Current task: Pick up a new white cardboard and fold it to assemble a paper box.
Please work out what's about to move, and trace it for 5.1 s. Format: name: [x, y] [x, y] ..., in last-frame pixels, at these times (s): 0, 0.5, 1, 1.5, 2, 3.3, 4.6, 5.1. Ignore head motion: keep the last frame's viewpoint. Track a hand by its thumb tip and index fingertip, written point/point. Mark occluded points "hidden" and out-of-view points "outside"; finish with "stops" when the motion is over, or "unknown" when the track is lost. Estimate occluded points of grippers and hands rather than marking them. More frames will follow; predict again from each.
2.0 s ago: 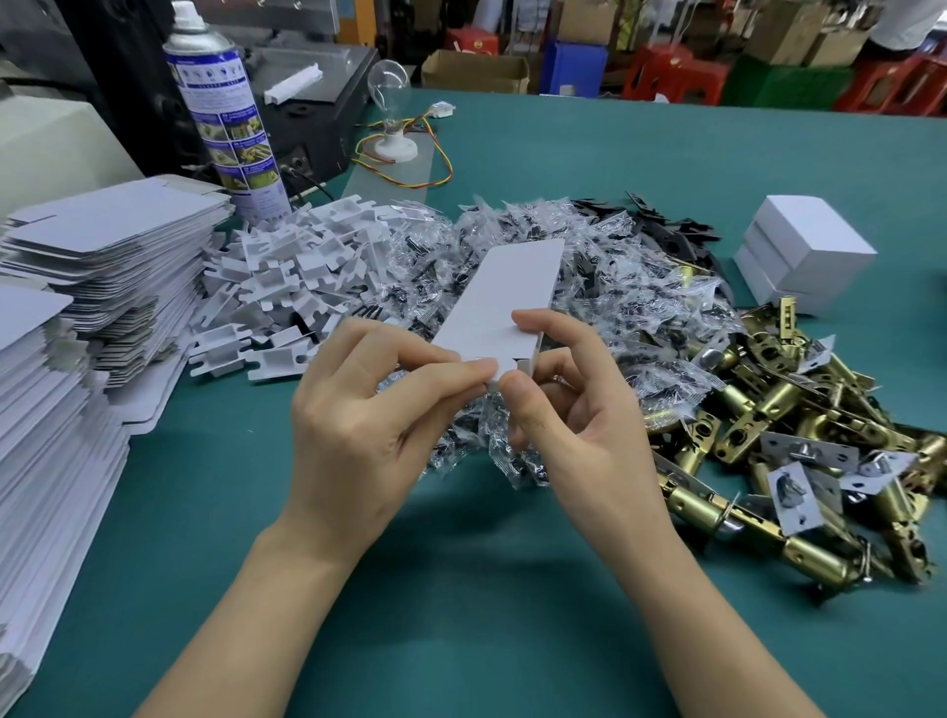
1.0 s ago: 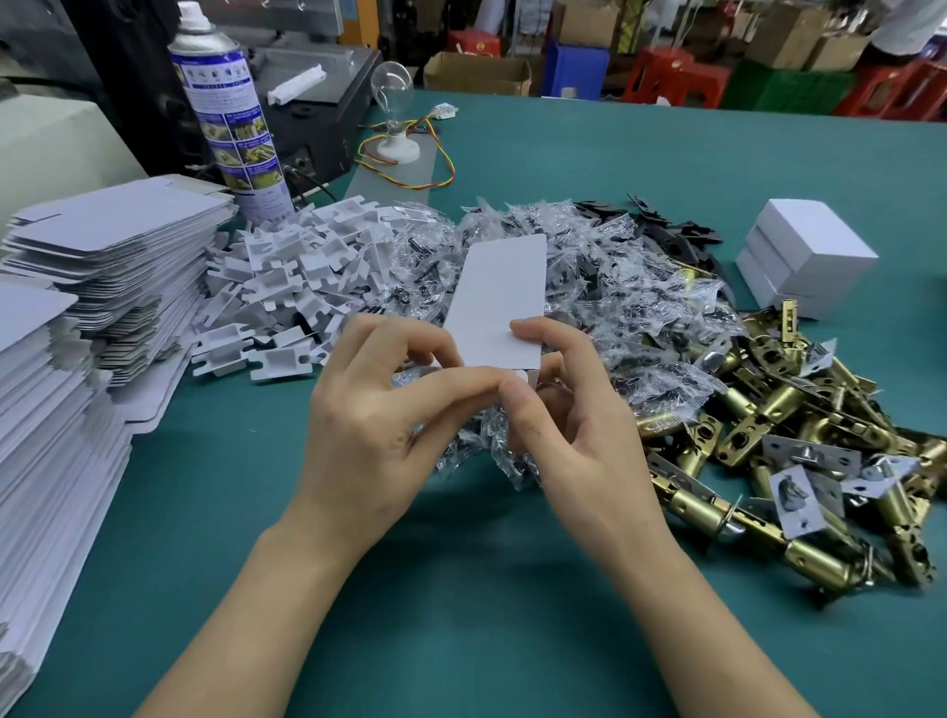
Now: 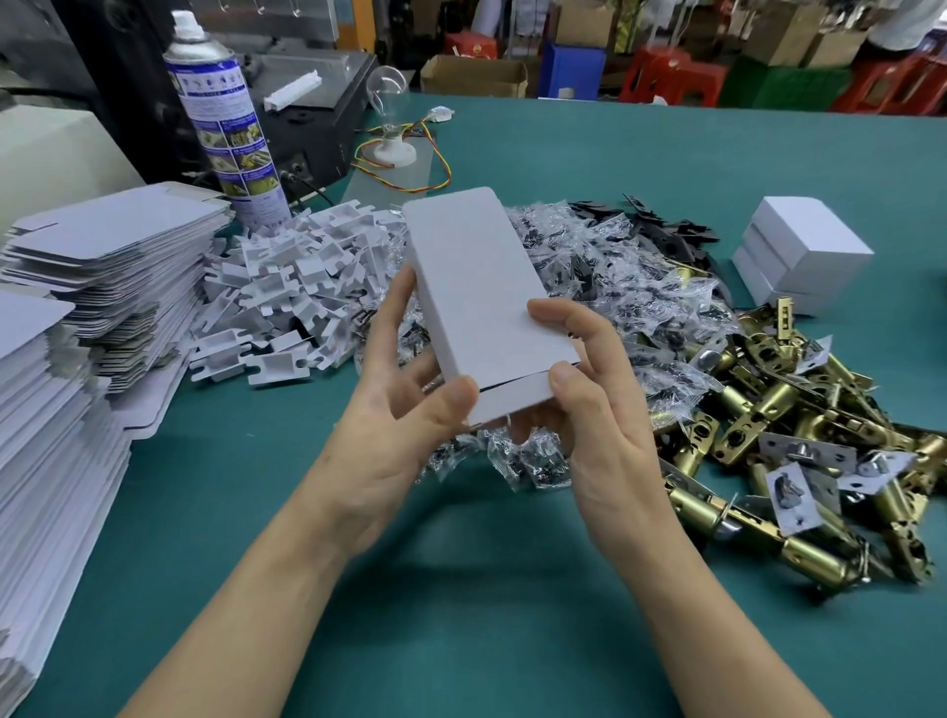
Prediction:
white paper box: [485, 303] [479, 307] [464, 361] [426, 408] [426, 408] [427, 414] [436, 419] [422, 416]
left hand: [490, 385]/[420, 267] [487, 394]/[471, 328] [501, 437]/[451, 279] [499, 464]/[457, 347] [509, 459]/[459, 354] [507, 450]/[459, 347] [504, 449]/[486, 374] [504, 439]/[501, 351]
right hand: [553, 366]/[529, 314] [533, 367]/[535, 290] [517, 394]/[511, 323] [504, 381]/[493, 341] [504, 376]/[489, 337] [508, 399]/[474, 343] [484, 395]/[468, 357] [490, 385]/[474, 338]

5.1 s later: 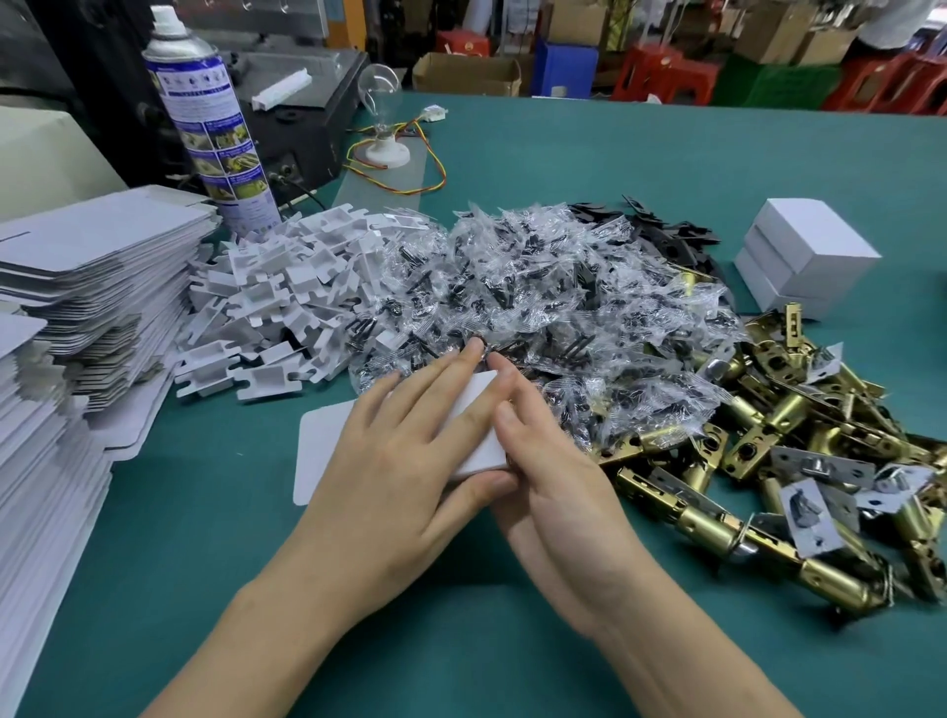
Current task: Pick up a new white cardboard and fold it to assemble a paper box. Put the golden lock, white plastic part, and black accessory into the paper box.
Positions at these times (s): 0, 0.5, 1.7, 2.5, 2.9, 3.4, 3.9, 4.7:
white paper box: [422, 437] [421, 435] [416, 429] [474, 556] [479, 502] [479, 493] [470, 497] [467, 485]
golden lock latch: [688, 518] [688, 518] [688, 518] [634, 494] [622, 474] [516, 358] [508, 435] [496, 469]
left hand: [510, 462]/[505, 366] [506, 456]/[490, 358] [434, 499]/[412, 397] [460, 608]/[528, 490] [464, 522]/[479, 379] [502, 504]/[491, 382] [502, 496]/[504, 418] [485, 501]/[498, 425]
right hand: [494, 404]/[475, 352] [484, 400]/[463, 357] [501, 432]/[503, 423] [622, 488]/[646, 477] [623, 443]/[625, 426] [603, 334]/[591, 289] [546, 399]/[573, 362] [515, 452]/[511, 448]

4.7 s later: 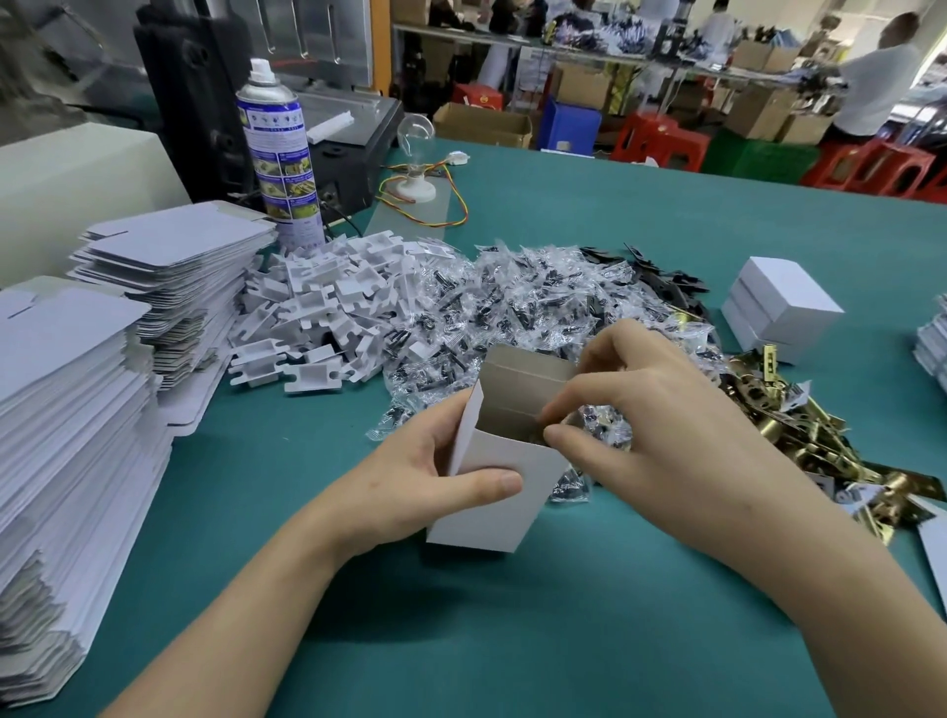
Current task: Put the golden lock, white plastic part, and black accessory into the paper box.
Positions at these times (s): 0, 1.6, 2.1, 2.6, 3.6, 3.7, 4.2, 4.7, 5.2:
golden lock latch: [539, 438] [525, 470] [526, 479] hidden hidden [513, 422] [518, 426] [524, 430] [527, 431]
white plastic part: hidden [390, 362] [496, 439] hidden hidden hidden hidden hidden hidden
left hand: [514, 479]/[526, 419] [391, 357]/[386, 349] [484, 428]/[479, 441] [468, 442]/[461, 363] [501, 480]/[513, 429] [505, 478]/[515, 432] [504, 482]/[521, 433] [508, 488]/[521, 446] [509, 486]/[521, 446]
right hand: [548, 434]/[540, 435] [482, 506]/[539, 381] [481, 509]/[529, 392] [497, 496]/[530, 404] [690, 284]/[681, 293] [691, 292]/[688, 305] [667, 294]/[673, 308] [653, 297]/[663, 301] [647, 291]/[655, 295]

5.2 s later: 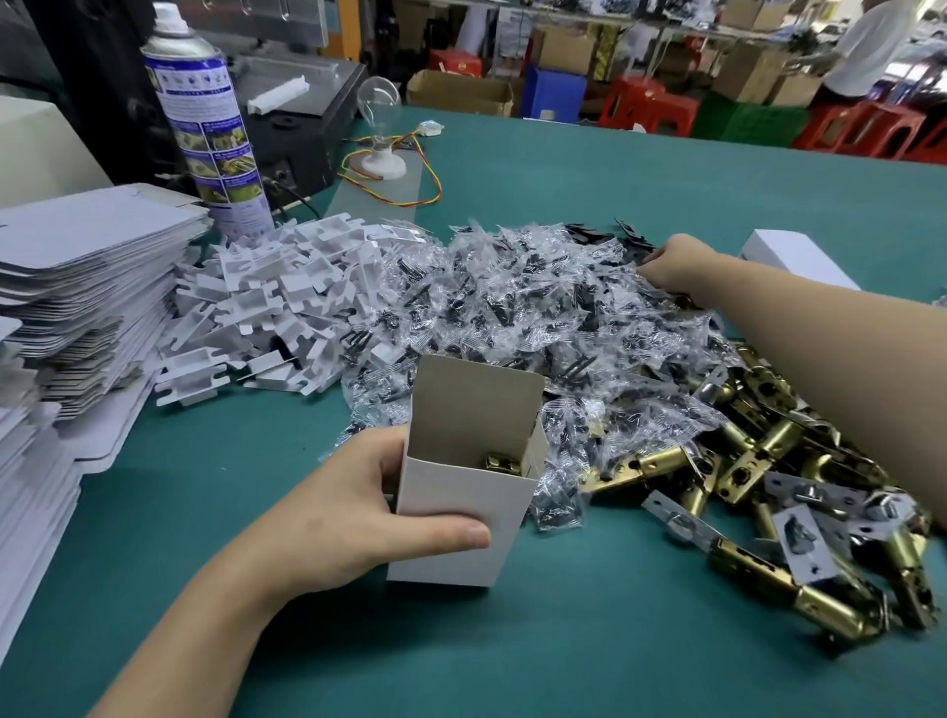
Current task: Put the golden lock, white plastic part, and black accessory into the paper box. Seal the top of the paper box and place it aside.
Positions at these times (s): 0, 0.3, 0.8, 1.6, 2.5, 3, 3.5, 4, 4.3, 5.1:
white paper box: [465, 496] [465, 494] [465, 494] [443, 499] [431, 502] [441, 500] stops
golden lock latch: [503, 465] [502, 464] [499, 461] hidden hidden [466, 455] [468, 453] [468, 456] hidden hidden
black strike plate: hidden [638, 246] [610, 232] [447, 415] [415, 443] hidden hidden hidden hidden hidden
small clear bag of screws: hidden hidden hidden hidden hidden hidden [564, 430] [543, 384] [432, 425] hidden
left hand: [484, 531]/[498, 481] [486, 533]/[497, 474] [484, 532]/[497, 469] [415, 466]/[410, 400] [413, 475]/[391, 384] [408, 486]/[390, 400] [410, 487]/[393, 396] [414, 487]/[393, 403] [414, 480]/[391, 398] [410, 479]/[415, 412]
right hand: [641, 271]/[650, 275] [660, 253]/[656, 264] [626, 228]/[615, 211] [457, 372]/[488, 416] [418, 435]/[418, 443] [575, 331]/[573, 346] [530, 465]/[522, 411] [540, 357]/[566, 354] [413, 434]/[405, 414] [523, 390]/[528, 374]

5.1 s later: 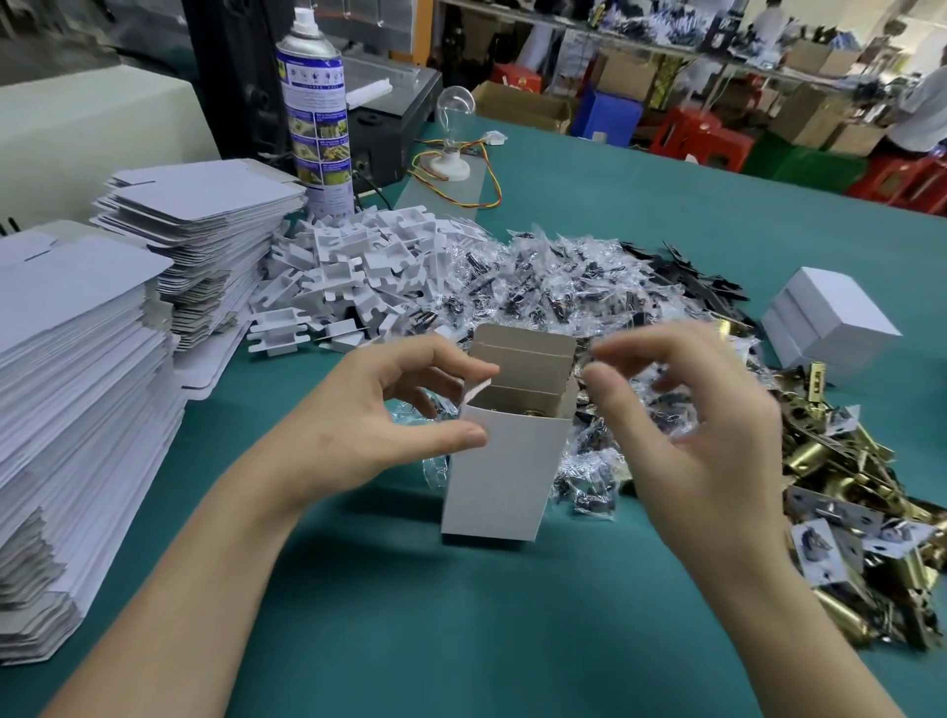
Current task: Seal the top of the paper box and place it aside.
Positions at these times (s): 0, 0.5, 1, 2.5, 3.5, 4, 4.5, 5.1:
white paper box: [507, 452] [514, 450] [521, 442] [533, 449] [533, 452] [529, 454] [530, 449] [540, 447]
left hand: [486, 429]/[493, 376] [480, 390]/[492, 401] [483, 386]/[495, 321] [504, 408]/[512, 387] [494, 415]/[499, 391] [492, 427]/[502, 401] [499, 469]/[517, 361] [515, 473]/[520, 400]
right hand: [592, 367]/[596, 355] [572, 401]/[541, 415] [553, 405]/[536, 354] [549, 417]/[538, 393] [562, 407]/[533, 384] [552, 419]/[530, 407] [547, 419]/[552, 388] [532, 439]/[543, 396]

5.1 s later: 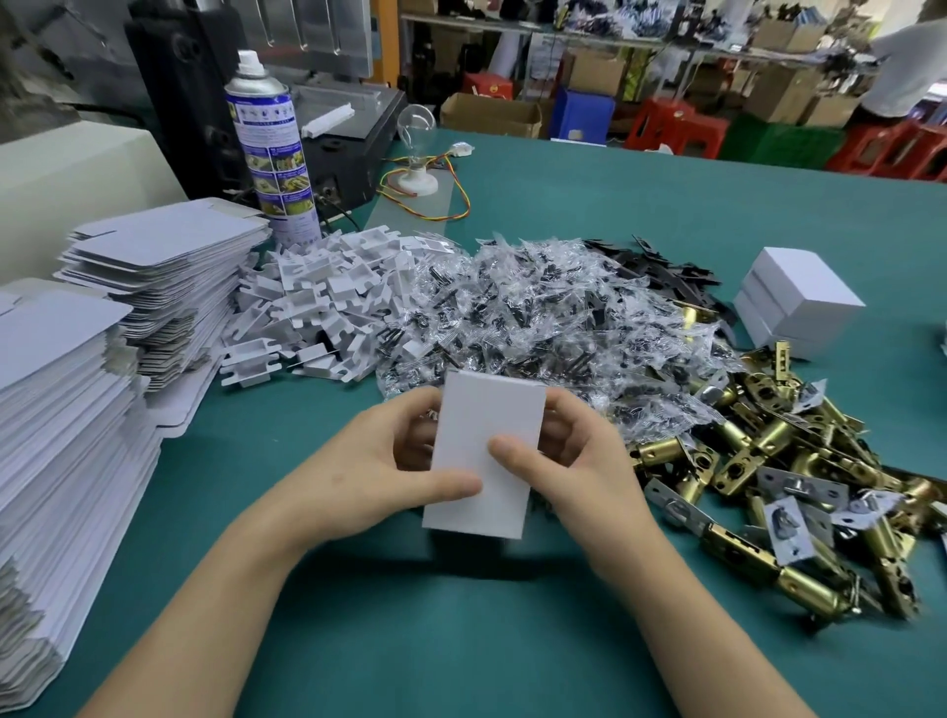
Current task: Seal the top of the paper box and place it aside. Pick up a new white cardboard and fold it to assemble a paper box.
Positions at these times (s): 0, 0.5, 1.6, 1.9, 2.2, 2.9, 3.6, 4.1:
white paper box: [485, 454] [507, 383] [832, 238] [817, 259] [813, 259] [843, 266] stops
flat white cardboard blank: [170, 231] [170, 231] [170, 231] [170, 231] [170, 231] [170, 231] [170, 231] [196, 226]
left hand: [477, 481]/[480, 408] [504, 455]/[477, 408] [521, 471]/[539, 422] [526, 475]/[543, 431] [530, 478]/[548, 437] [467, 404]/[482, 396] [286, 231]/[256, 207] [190, 251]/[199, 251]
right hand: [492, 446]/[503, 402] [481, 405]/[548, 337] [801, 255]/[860, 230] [773, 278]/[847, 251] [771, 282]/[838, 251] [525, 317]/[525, 341] [502, 386]/[499, 383] [496, 387]/[497, 375]

